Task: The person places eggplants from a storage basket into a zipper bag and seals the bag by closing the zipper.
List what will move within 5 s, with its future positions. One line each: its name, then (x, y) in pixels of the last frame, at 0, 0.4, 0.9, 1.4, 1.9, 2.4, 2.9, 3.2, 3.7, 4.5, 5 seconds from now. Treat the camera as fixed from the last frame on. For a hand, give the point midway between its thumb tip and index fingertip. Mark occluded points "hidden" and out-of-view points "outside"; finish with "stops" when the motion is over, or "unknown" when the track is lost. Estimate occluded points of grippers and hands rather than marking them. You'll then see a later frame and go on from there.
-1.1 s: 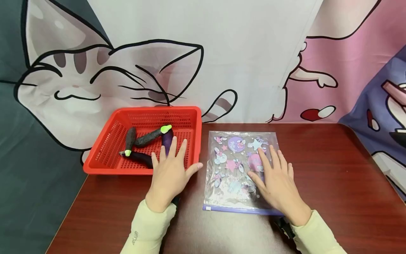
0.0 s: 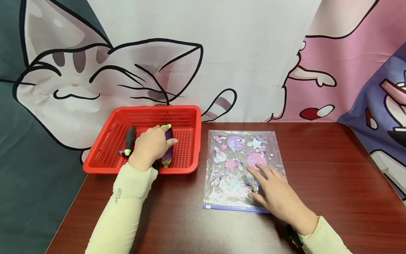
large purple eggplant: (168, 148) (168, 148) (168, 148) (168, 148) (171, 145) (171, 145) (171, 144) (171, 143) (175, 138) (172, 126) (174, 126)
left hand: (171, 133) (168, 133) (167, 137) (168, 145) (170, 142) (167, 138) (170, 149) (170, 148) (172, 145) (168, 138) (168, 139)
right hand: (248, 181) (244, 189) (245, 198) (245, 205) (248, 208) (249, 206) (253, 204) (253, 203) (253, 200) (251, 199) (249, 204)

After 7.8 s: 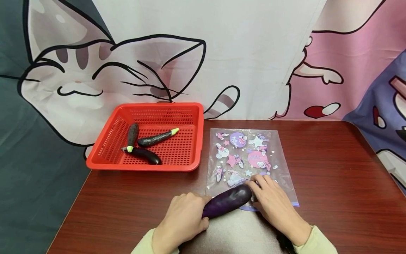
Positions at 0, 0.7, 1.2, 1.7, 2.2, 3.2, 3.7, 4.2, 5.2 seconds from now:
large purple eggplant: (223, 204) (226, 203) (228, 202) (230, 196) (232, 191) (241, 185) (246, 179) (251, 175) (257, 168)
left hand: (206, 213) (206, 219) (209, 219) (217, 214) (223, 209) (230, 198) (235, 195) (238, 194) (245, 192)
right hand: (250, 194) (250, 189) (253, 186) (252, 185) (254, 187) (254, 185) stops

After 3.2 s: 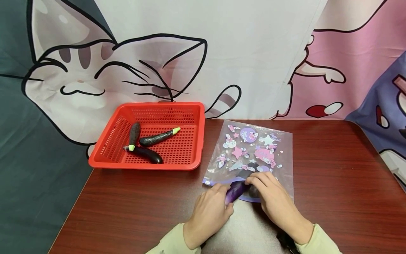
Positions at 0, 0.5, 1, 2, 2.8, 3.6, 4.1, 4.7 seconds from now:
large purple eggplant: (241, 185) (247, 179) (251, 175) (258, 168) (259, 166) (261, 164) stops
left hand: (230, 197) (236, 195) (239, 193) (246, 192) (247, 189) (245, 186) (249, 197) (239, 196)

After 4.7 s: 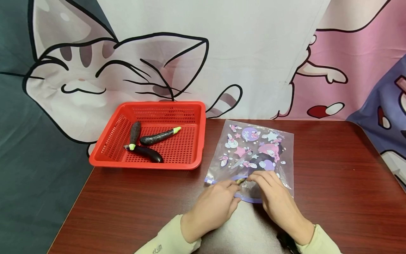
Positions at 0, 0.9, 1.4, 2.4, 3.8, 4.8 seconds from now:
left hand: (240, 195) (205, 159) (178, 135) (154, 120) (132, 130) (132, 140)

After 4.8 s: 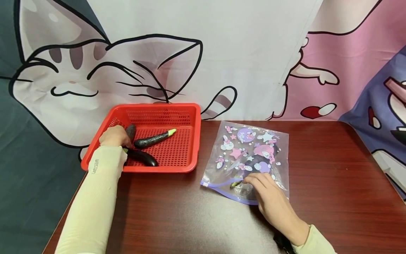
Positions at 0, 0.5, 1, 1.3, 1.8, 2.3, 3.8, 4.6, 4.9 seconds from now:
dark mottled eggplant: (129, 135) (129, 134) (129, 130) (130, 126) (133, 120) (139, 121) (173, 149) (203, 181) (209, 189)
left hand: (126, 143) (125, 143) (124, 137) (124, 136) (127, 134) (131, 137) (164, 164) (190, 193) (195, 202)

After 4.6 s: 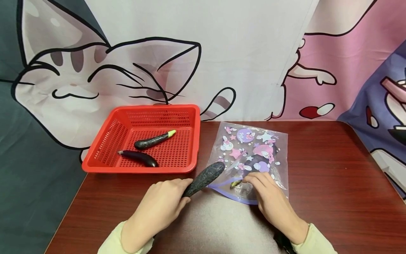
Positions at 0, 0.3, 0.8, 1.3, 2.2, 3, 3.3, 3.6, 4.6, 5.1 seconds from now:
dark mottled eggplant: (202, 181) (209, 189) (219, 197) (224, 198) (236, 196) (243, 192) (247, 190) (248, 188) (252, 188) (253, 188)
left hand: (190, 193) (195, 202) (203, 210) (208, 213) (222, 209) (230, 204) (236, 203) (239, 201) (247, 195) (246, 195)

